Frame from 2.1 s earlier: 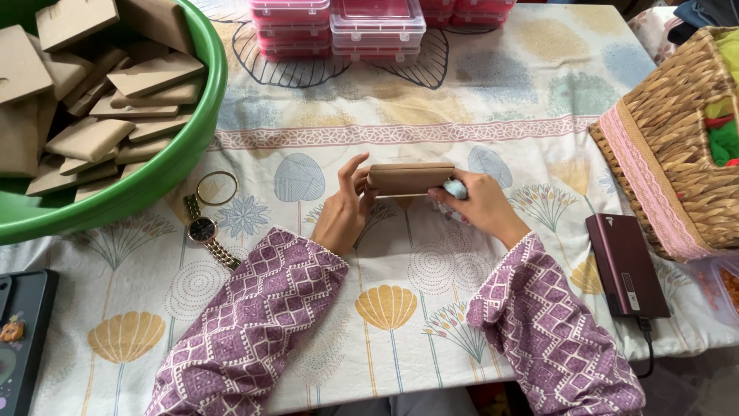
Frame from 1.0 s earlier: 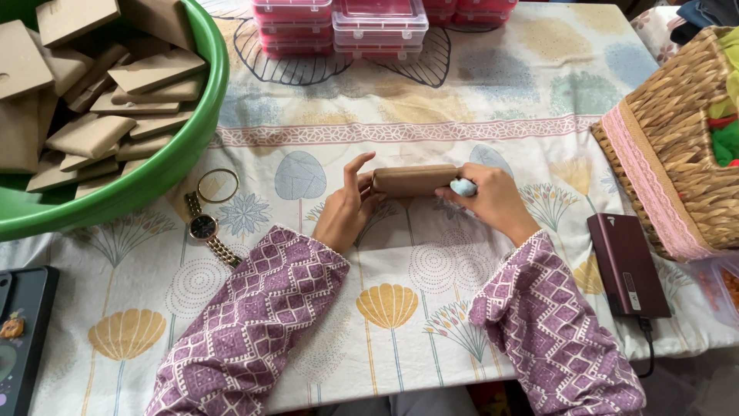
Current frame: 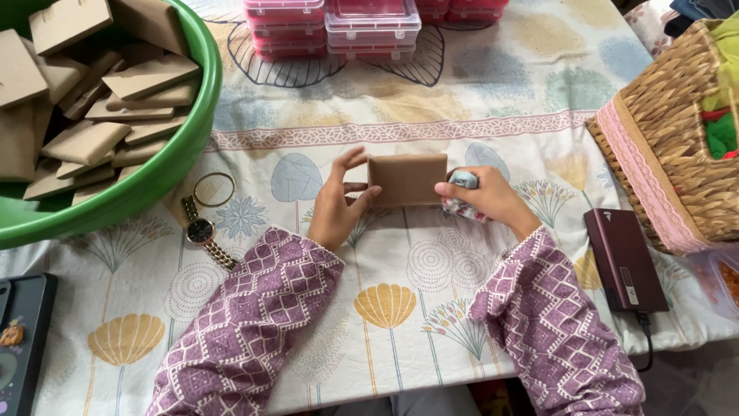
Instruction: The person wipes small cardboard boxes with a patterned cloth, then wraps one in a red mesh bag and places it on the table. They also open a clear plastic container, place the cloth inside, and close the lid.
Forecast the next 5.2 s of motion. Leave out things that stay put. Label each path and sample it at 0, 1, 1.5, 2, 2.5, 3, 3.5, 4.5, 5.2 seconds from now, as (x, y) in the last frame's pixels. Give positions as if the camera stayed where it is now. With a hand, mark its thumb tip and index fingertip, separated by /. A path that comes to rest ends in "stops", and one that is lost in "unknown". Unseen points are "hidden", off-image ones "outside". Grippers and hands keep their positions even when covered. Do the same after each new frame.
light blue patterned cloth: (463, 194) (459, 187) (572, 147) (592, 163) stops
red mesh bag: hidden hidden outside outside (575, 142) (402, 149) (401, 180) (428, 257) (388, 223)
left hand: (377, 190)/(355, 144) (390, 212)/(365, 161) (386, 215)/(359, 163) (374, 190)/(356, 162) (362, 186)/(340, 155) (416, 118)/(411, 81) (444, 124)/(446, 76) (443, 128)/(435, 80) (412, 92)/(399, 83)
right hand: (439, 189)/(447, 195) (434, 210)/(439, 162) (558, 155)/(581, 138) outside (428, 154)/(443, 112) (488, 96)/(484, 69) (452, 116)/(440, 92) (472, 102)/(463, 64) (419, 156)/(416, 93)

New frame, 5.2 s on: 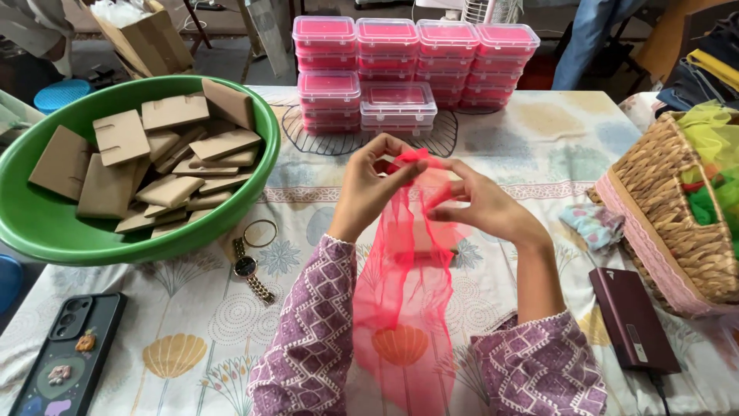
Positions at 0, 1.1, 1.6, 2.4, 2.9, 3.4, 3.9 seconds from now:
red mesh bag: (406, 277) (456, 259) (458, 244) (434, 226) (402, 224) (438, 159) (430, 143)
left hand: (422, 165)/(412, 159) (432, 198)/(409, 139) (357, 165)/(356, 149) (365, 166)/(356, 159) (414, 193)/(402, 182) (360, 142)/(355, 137) (327, 121)/(335, 121)
right hand: (431, 215)/(426, 166) (477, 167)/(474, 157) (504, 164)/(507, 154) (516, 151)/(515, 145) (448, 167)/(446, 154) (586, 122)/(593, 118) (539, 131)/(541, 127)

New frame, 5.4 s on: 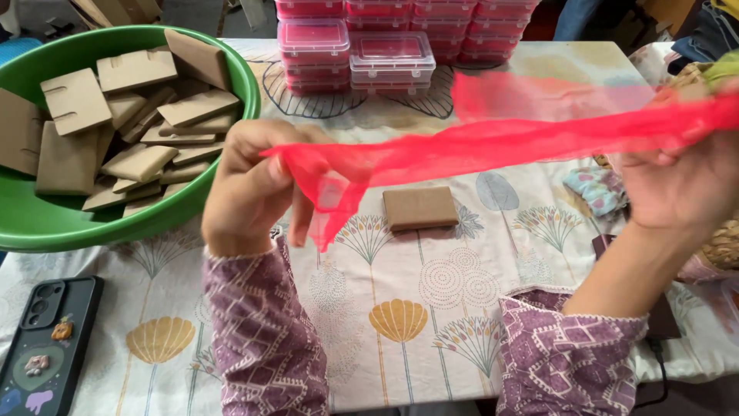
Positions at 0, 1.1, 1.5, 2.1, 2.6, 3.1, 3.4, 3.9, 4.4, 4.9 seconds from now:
red mesh bag: (485, 141) (469, 140) (477, 198) (444, 169) (448, 145) (450, 202) (440, 231) (422, 241) (390, 231) (391, 245)
left hand: (290, 153)/(318, 162) (354, 135)/(356, 132) (341, 165)/(348, 158) (311, 82)/(329, 91) (320, 79)/(335, 83) (323, 100)/(323, 111) (319, 119)/(319, 125) (325, 156)/(327, 160) (466, 181)/(501, 142) (526, 276)/(593, 251)
right hand: (694, 116)/(692, 113) (564, 111)/(562, 104) (537, 149)/(527, 146) (572, 96)/(566, 91) (590, 89)/(586, 87) (587, 91)/(581, 88) (542, 113)/(538, 107) (489, 156)/(484, 149) (481, 179)/(475, 170) (477, 179)/(469, 170)

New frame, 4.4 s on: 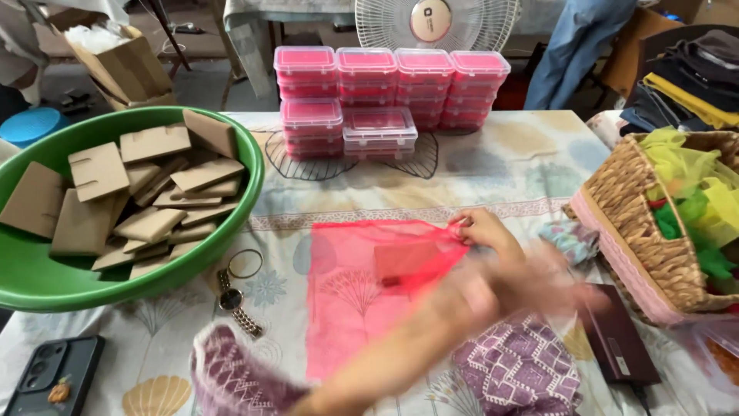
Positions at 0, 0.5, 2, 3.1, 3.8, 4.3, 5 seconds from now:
small brown cardboard box: (406, 263) (406, 263) (406, 263) (406, 263) (426, 265) (491, 233) (510, 215)
red mesh bag: (375, 283) (377, 297) (398, 264) (378, 265) (386, 260) stops
left hand: (441, 238)/(469, 204) (494, 316)/(548, 294) (340, 208)/(333, 186) (395, 249)/(371, 256) (405, 293)/(387, 253) (406, 293)/(388, 274) (414, 291)/(408, 285)
right hand: (458, 231)/(452, 223) (454, 231)/(447, 223) (455, 201)/(461, 187) (442, 271)/(437, 242) (430, 286)/(442, 227) (485, 253)/(518, 215) (495, 227)/(529, 210)

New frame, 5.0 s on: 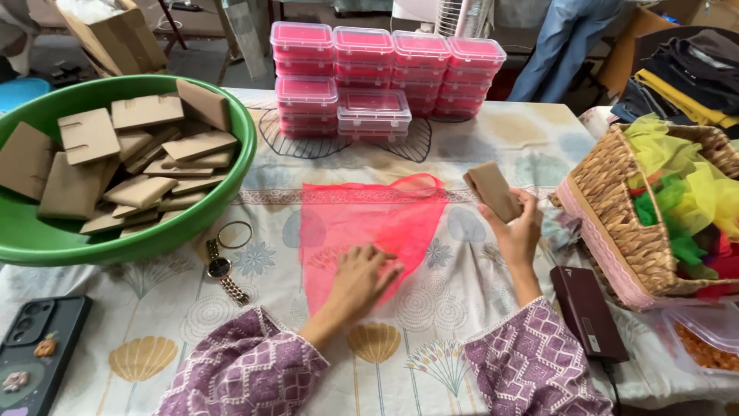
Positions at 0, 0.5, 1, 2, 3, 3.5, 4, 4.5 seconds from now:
small brown cardboard box: (493, 193) (388, 245) (389, 248) (389, 251) (387, 247) stops
red mesh bag: (367, 233) (382, 244) stops
left hand: (396, 266)/(392, 261) (430, 352)/(438, 295) (424, 330)/(434, 304) (367, 284)/(356, 231) outside/(339, 367) unknown
right hand: (479, 207)/(514, 192) (395, 276)/(402, 226) (400, 279)/(399, 228) (401, 282)/(401, 230) (395, 273)/(399, 229) stops

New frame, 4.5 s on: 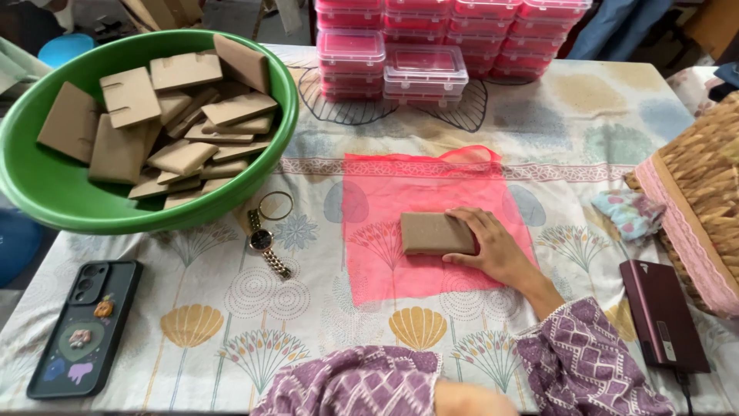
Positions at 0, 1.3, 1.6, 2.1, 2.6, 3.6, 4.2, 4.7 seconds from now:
red mesh bag: (433, 225) (440, 224) (416, 208) (431, 200) (431, 205) (426, 211) stops
right hand: (445, 260)/(451, 212) (455, 262)/(463, 210) (465, 282)/(469, 208) (473, 256)/(469, 222) (464, 264)/(459, 218) (509, 242)/(511, 244) (509, 232)/(517, 235) (441, 284)/(437, 235)

